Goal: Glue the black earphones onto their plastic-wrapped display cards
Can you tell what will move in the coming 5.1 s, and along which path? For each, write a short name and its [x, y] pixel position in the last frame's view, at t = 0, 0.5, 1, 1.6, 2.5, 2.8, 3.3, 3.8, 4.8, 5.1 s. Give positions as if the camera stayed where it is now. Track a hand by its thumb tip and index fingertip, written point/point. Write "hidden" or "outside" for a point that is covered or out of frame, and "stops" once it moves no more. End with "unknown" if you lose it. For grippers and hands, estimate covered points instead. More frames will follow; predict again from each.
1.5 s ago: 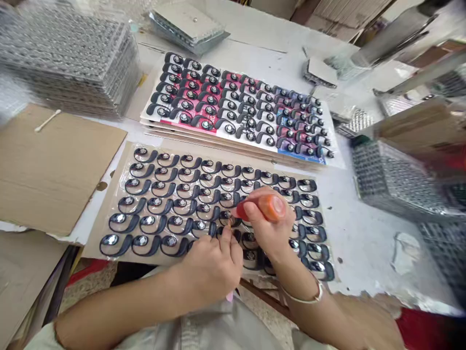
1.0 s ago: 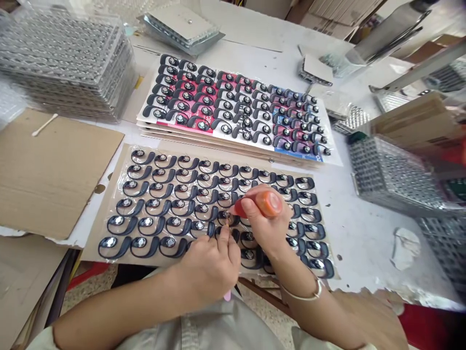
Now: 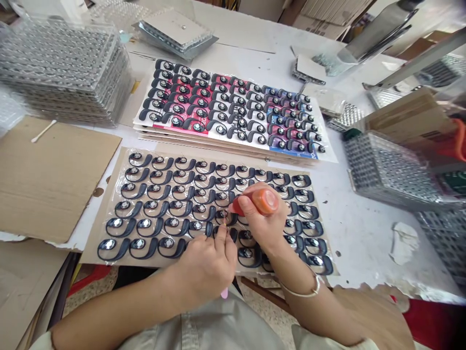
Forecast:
red glue squeeze bottle with orange base: [255, 203] [256, 206] [257, 207] [260, 207] [259, 213] stops
thin pink pick tool: [224, 291] [223, 290] [222, 289] [221, 290] [220, 289] [221, 289] [209, 284] [76, 155] [90, 169] [179, 208]
left hand: [224, 251]/[227, 238] [226, 253]/[227, 237] [223, 252]/[226, 238] [222, 252]/[225, 238] [225, 255]/[226, 235] [226, 258]/[225, 235] [221, 252]/[222, 237] [94, 145]/[92, 136] [117, 157]/[115, 147] [198, 208]/[203, 207]
right hand: [238, 196]/[245, 198] [239, 198]/[245, 201] [240, 201]/[248, 203] [243, 198]/[251, 200] [239, 205]/[247, 205] stops

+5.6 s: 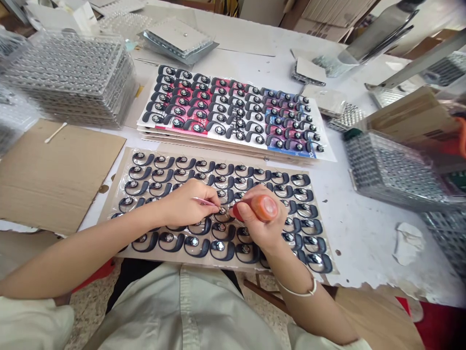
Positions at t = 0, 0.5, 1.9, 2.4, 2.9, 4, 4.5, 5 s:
red glue squeeze bottle with orange base: [257, 209] [260, 211] [253, 210] [415, 206] [329, 229] [330, 202] [380, 210] [260, 214]
thin pink pick tool: [207, 202] [207, 202] [209, 198] [210, 209] [205, 219] [203, 256] [206, 275] [213, 296]
left hand: [216, 209]/[220, 213] [216, 208]/[219, 213] [217, 207]/[217, 210] [213, 212]/[219, 220] [214, 219]/[216, 225] [214, 246]/[223, 243] [211, 251]/[224, 252] [215, 261]/[225, 252]
right hand: [238, 202]/[244, 201] [243, 205]/[249, 202] [234, 206]/[241, 202] outside/[372, 192] [363, 216]/[325, 220] [351, 183]/[329, 192] [433, 198]/[369, 205] [254, 207]/[251, 203]

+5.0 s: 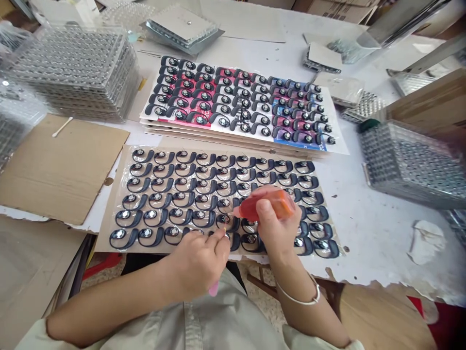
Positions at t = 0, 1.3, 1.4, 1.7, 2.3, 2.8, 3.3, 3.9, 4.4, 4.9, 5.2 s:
red glue squeeze bottle with orange base: [264, 207] [254, 205] [253, 205] [254, 204] [256, 204] [257, 206] [259, 209] [272, 221] [268, 220] [266, 222] [267, 225]
thin pink pick tool: [214, 286] [216, 291] [216, 291] [216, 292] [216, 292] [215, 292] [214, 292] [207, 277] stops
left hand: [217, 253]/[227, 244] [225, 255]/[226, 245] [224, 255]/[226, 245] [222, 257]/[226, 245] [231, 269]/[225, 246] [228, 266]/[224, 247] [229, 270]/[225, 245] [214, 246]/[227, 241] stops
right hand: [258, 199]/[254, 196] [240, 197]/[244, 202] [240, 197]/[243, 203] [240, 195]/[245, 201] [242, 196]/[246, 202] [242, 196]/[248, 204] [242, 200]/[249, 207] [257, 213]/[261, 210] [253, 212]/[257, 210] [248, 214]/[255, 211] [248, 217]/[255, 213]

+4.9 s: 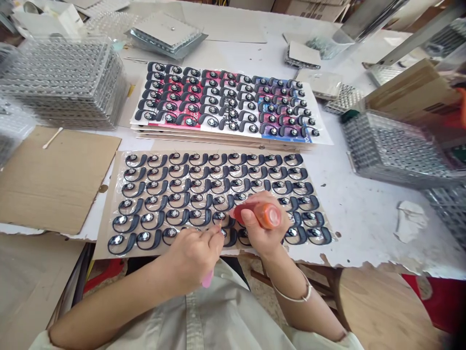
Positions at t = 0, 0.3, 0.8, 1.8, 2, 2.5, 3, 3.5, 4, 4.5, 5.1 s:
red glue squeeze bottle with orange base: [258, 215] [259, 217] [256, 219] [260, 223] [261, 225] [259, 224] [257, 225] [253, 224] [259, 225] [262, 223] [296, 216]
thin pink pick tool: [208, 278] [207, 276] [205, 258] [204, 238] [202, 234] [201, 222] [201, 214] [200, 212] [199, 212] [197, 214] [190, 223]
left hand: [210, 244]/[222, 239] [210, 244]/[222, 238] [210, 238]/[215, 240] [212, 229]/[218, 234] [213, 227]/[219, 231] [212, 223]/[217, 228] [211, 219]/[215, 224] [210, 217]/[215, 222] [209, 218]/[215, 221] [210, 217]/[214, 220] [206, 224]/[211, 223]
right hand: [241, 209]/[247, 205] [241, 211]/[248, 207] [236, 212]/[244, 212] [243, 217]/[250, 212] [243, 220]/[250, 213] [243, 220]/[248, 214] [242, 221]/[246, 213] [238, 222]/[243, 213] [242, 222]/[246, 217] [245, 218]/[249, 213] [306, 209]/[286, 208]

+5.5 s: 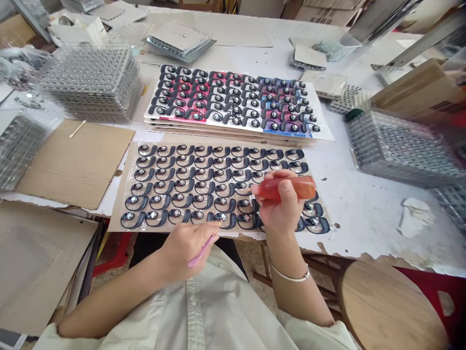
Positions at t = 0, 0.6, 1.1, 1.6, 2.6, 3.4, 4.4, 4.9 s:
red glue squeeze bottle with orange base: [284, 189] [249, 203] [246, 202] [246, 201] [257, 203] [249, 204] [257, 208] [254, 207]
thin pink pick tool: [202, 251] [213, 282] [214, 282] [215, 283] [214, 284] stops
left hand: [213, 238]/[221, 234] [218, 251]/[223, 237] [223, 258]/[222, 236] [223, 263]/[222, 238] [219, 259]/[221, 239] [218, 256]/[222, 238] stops
right hand: [283, 181]/[278, 176] [239, 198]/[238, 197] [234, 198]/[235, 197] [234, 197]/[236, 196] [247, 197]/[246, 195] [238, 199]/[240, 200] [244, 204]/[245, 202] [241, 202]/[244, 202]

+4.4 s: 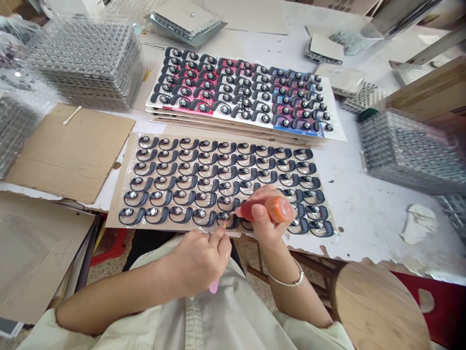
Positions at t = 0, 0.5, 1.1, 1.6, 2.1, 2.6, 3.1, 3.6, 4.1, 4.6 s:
red glue squeeze bottle with orange base: [266, 210] [262, 209] [263, 212] [258, 214] [253, 210] [273, 226] [268, 224] [269, 226] [267, 227] [263, 227]
thin pink pick tool: [214, 284] [212, 283] [211, 281] [207, 265] [205, 244] [205, 235] [204, 235] [203, 228] [202, 226] [121, 170]
left hand: [219, 255]/[224, 238] [217, 255]/[224, 235] [213, 248]/[226, 235] [212, 239]/[218, 239] [212, 231]/[216, 236] [216, 229]/[220, 235] [216, 228]/[221, 234] [216, 225]/[222, 229] [215, 224]/[222, 227] [146, 164]/[146, 158]
right hand: [252, 205]/[252, 203] [248, 203]/[251, 203] [244, 208]/[250, 207] [237, 210]/[244, 211] [231, 211]/[240, 211] [263, 224]/[261, 214] [256, 219]/[258, 212] [256, 222]/[257, 215] [255, 224]/[255, 215] [253, 226]/[252, 216]

